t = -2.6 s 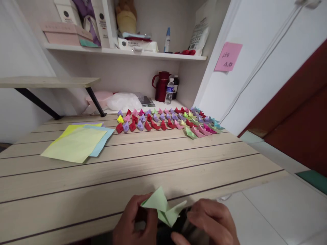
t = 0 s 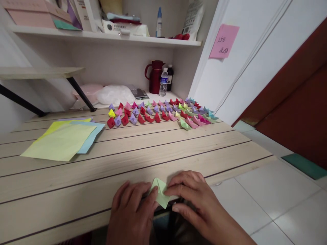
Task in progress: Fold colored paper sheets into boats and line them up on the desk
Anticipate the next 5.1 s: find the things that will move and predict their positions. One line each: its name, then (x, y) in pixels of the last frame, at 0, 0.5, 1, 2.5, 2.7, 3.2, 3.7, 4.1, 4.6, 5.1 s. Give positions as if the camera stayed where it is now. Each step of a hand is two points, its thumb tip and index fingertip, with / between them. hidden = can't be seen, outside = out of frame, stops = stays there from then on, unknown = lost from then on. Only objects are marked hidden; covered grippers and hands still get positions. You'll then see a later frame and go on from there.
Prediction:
light green folded paper: (161, 193) (161, 195) (162, 195) (162, 196) (161, 196) (162, 197) (161, 199) (162, 207) (170, 217) (170, 194)
left hand: (147, 205)/(159, 191) (154, 206)/(159, 192) (155, 206)/(160, 191) (155, 210)/(160, 189) (155, 207)/(159, 189) (152, 207)/(157, 190) (153, 206)/(158, 192) (147, 209)/(157, 198) (148, 217)/(162, 214) unknown
right hand: (173, 206)/(166, 196) (171, 190)/(168, 196) (169, 195)/(163, 190) (168, 191)/(155, 180) (161, 210)/(153, 182) (164, 194)/(153, 180) (167, 196)/(156, 186) (168, 195)/(159, 192) (173, 206)/(170, 210) (165, 185)/(164, 189)

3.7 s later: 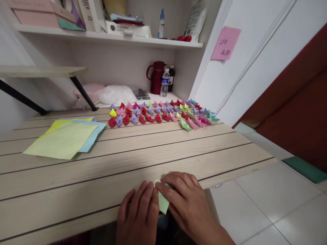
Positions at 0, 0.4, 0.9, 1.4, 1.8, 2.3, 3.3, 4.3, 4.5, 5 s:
light green folded paper: (162, 199) (163, 206) (171, 217) (170, 193) (166, 184) (162, 191) (160, 190) (161, 187) (162, 188) (159, 188)
left hand: (154, 206)/(158, 192) (148, 208)/(158, 198) (149, 216)/(163, 213) unknown
right hand: (167, 195)/(157, 186) (169, 194)/(160, 192) (173, 205)/(171, 210) (166, 185)/(165, 188) (163, 172)/(152, 160) (174, 203)/(162, 185) (172, 192)/(170, 196) (165, 185)/(171, 192) (167, 184)/(168, 183) (171, 187)/(160, 185)

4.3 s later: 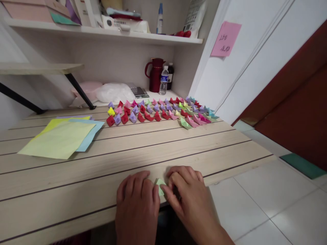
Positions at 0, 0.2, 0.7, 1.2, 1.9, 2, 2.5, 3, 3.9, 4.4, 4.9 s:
light green folded paper: (160, 186) (161, 187) (158, 187) (162, 184) (163, 203) (162, 206) (133, 132) (140, 125) (146, 130) (147, 133) (146, 133)
left hand: (153, 186)/(154, 188) (153, 186)/(154, 188) (147, 190)/(148, 183) (153, 206)/(162, 188) (150, 209)/(159, 206) (147, 211)/(156, 210) (139, 135)/(136, 139) (143, 128)/(140, 134) (144, 131)/(143, 131) (146, 131)/(145, 131) (147, 132)/(146, 131)
right hand: (165, 183)/(171, 191) (167, 183)/(168, 182) (170, 186)/(160, 184) (177, 204)/(166, 186) (180, 211)/(173, 205) (186, 209)/(179, 201) (151, 120)/(145, 126) (142, 127)/(144, 129) (147, 125)/(147, 130) stops

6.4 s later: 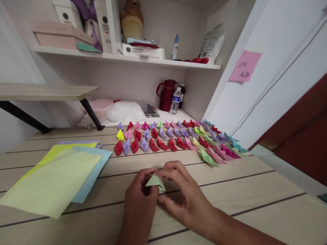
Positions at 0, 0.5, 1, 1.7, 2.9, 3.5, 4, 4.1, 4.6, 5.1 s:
light green folded paper: (155, 182) (164, 186) (166, 183) (169, 184) (163, 178) (156, 174) (165, 183) (165, 183) (169, 169) (165, 175)
left hand: (155, 188)/(157, 172) (157, 191)/(161, 176) (169, 192)/(158, 168) (167, 180)/(163, 191) (166, 181)/(162, 191) (156, 177)/(154, 182) (161, 184)/(160, 190) (161, 184)/(160, 188) (157, 175)/(158, 181) (159, 175)/(159, 200)
right hand: (165, 196)/(157, 176) (172, 187)/(165, 184) (167, 179)/(163, 179) (167, 176)/(167, 163) (166, 183)/(171, 195) (168, 180)/(165, 163) (171, 179)/(169, 183) (169, 179)/(168, 183) (171, 167)/(173, 170) (170, 171)/(172, 174)

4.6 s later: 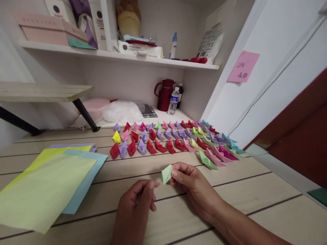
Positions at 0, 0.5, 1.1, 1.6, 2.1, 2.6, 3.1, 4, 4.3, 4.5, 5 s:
light green folded paper: (167, 174) (163, 182) (161, 183) (158, 180) (158, 177) (158, 172) (154, 174) (151, 180) (153, 182) (148, 188) (156, 194)
left hand: (154, 181)/(156, 187) (156, 182)/(157, 208) (162, 183)/(156, 205) (149, 177)/(151, 179) (157, 180)/(154, 179) (153, 180)/(151, 185) (143, 179)/(146, 173) (160, 188)/(161, 188) (156, 183)/(157, 194) (154, 180)/(157, 193) (158, 197)/(161, 188)
right hand: (170, 172)/(171, 176) (168, 176)/(170, 180) (171, 182)/(170, 187) (169, 178)/(170, 184) (169, 179)/(169, 184) (169, 176)/(169, 181) (161, 182)/(155, 168) (163, 183)/(157, 187) (165, 181)/(159, 186) (163, 192)/(155, 195) (158, 196)/(154, 181)

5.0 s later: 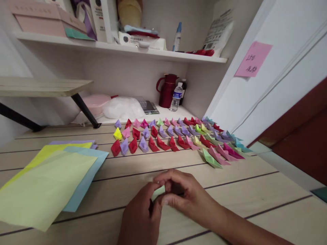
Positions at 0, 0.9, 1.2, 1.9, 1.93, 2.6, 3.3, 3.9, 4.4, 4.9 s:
light green folded paper: (158, 193) (166, 177) (171, 182) (174, 210) (174, 210) (187, 193) (219, 235) (215, 225) (182, 198) (181, 197)
left hand: (161, 196)/(163, 187) (154, 178)/(152, 177) (157, 181)/(157, 183) (160, 188)/(162, 186) (159, 189)/(161, 185) (164, 197)/(168, 184) (193, 244)/(202, 232) (198, 221)/(209, 219) (168, 173)/(167, 182) (169, 181)/(171, 184)
right hand: (161, 196)/(156, 180) (170, 173)/(169, 176) (172, 170)/(169, 171) (168, 180)/(163, 182) (168, 181)/(164, 181) (175, 181)/(181, 194) (180, 156)/(180, 165) (183, 155)/(182, 163) (184, 159)/(177, 164) (188, 200)/(182, 187)

